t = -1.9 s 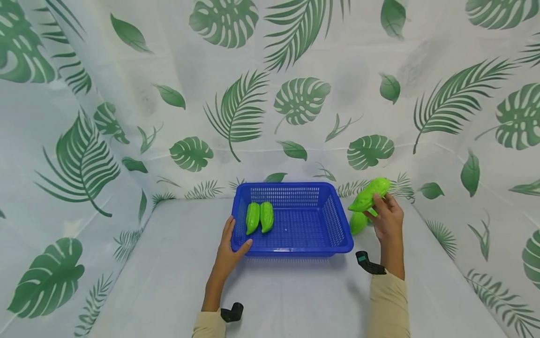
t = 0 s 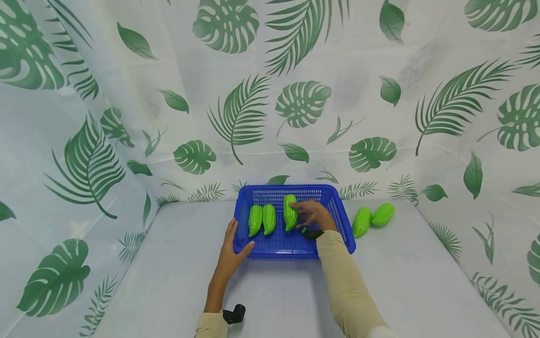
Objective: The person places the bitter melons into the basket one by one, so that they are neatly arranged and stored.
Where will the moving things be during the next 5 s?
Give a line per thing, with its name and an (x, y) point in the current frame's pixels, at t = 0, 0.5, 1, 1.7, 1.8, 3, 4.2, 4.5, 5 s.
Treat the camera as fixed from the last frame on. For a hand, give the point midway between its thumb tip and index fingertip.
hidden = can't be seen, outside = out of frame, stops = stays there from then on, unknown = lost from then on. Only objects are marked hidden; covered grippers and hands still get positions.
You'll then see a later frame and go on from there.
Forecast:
right hand: (301, 206) (297, 210) (294, 210) (292, 211) (292, 211) (294, 212) (315, 190) (343, 190) (395, 216)

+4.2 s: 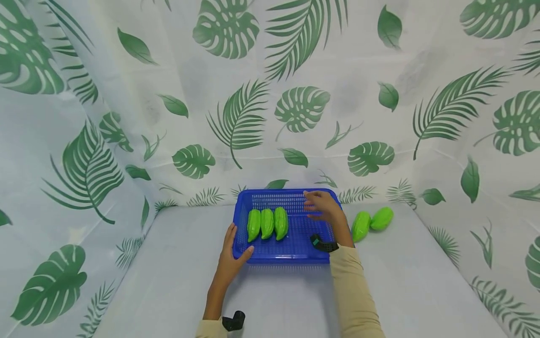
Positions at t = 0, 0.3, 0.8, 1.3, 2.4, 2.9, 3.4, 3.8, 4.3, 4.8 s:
green bitter melon: (361, 226) (361, 226) (361, 226) (361, 226) (361, 223) (365, 223) (368, 224) (371, 222) (372, 212) (371, 211)
right hand: (314, 194) (342, 193) (394, 220) (387, 233) (370, 226) (373, 227) (378, 230) (380, 227) (381, 217) (380, 212)

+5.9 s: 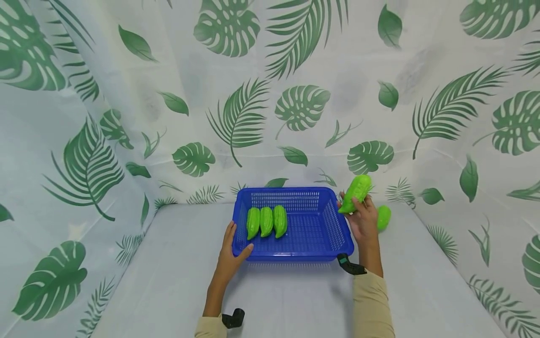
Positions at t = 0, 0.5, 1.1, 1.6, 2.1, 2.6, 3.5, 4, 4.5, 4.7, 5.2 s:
green bitter melon: (356, 193) (333, 188) (308, 205) (299, 212) (295, 215) (294, 218) stops
right hand: (363, 191) (343, 187) (319, 201) (310, 208) (305, 213) (304, 217) (305, 219) stops

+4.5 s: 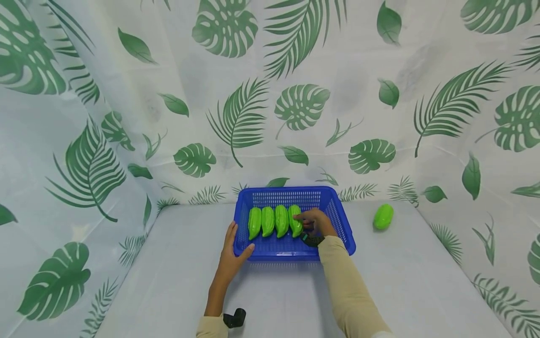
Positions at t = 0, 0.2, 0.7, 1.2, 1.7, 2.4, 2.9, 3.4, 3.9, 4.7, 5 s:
right hand: (307, 218) (308, 218) (310, 217) (308, 219) (319, 204) (381, 198) (399, 227) (393, 224) stops

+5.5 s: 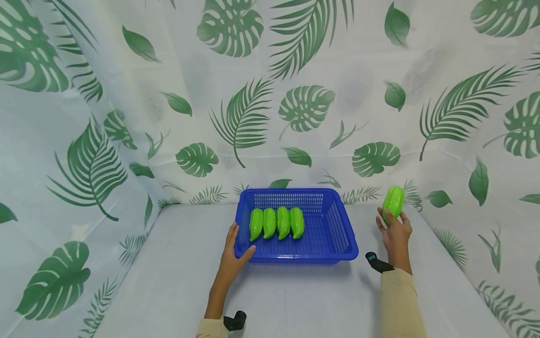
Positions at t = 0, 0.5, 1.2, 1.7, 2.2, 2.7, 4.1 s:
green bitter melon: (392, 205) (392, 197) (383, 198) (361, 195) (341, 193) (326, 198) (311, 220)
right hand: (399, 207) (395, 199) (396, 189) (371, 191) (354, 190) (337, 193) (322, 218)

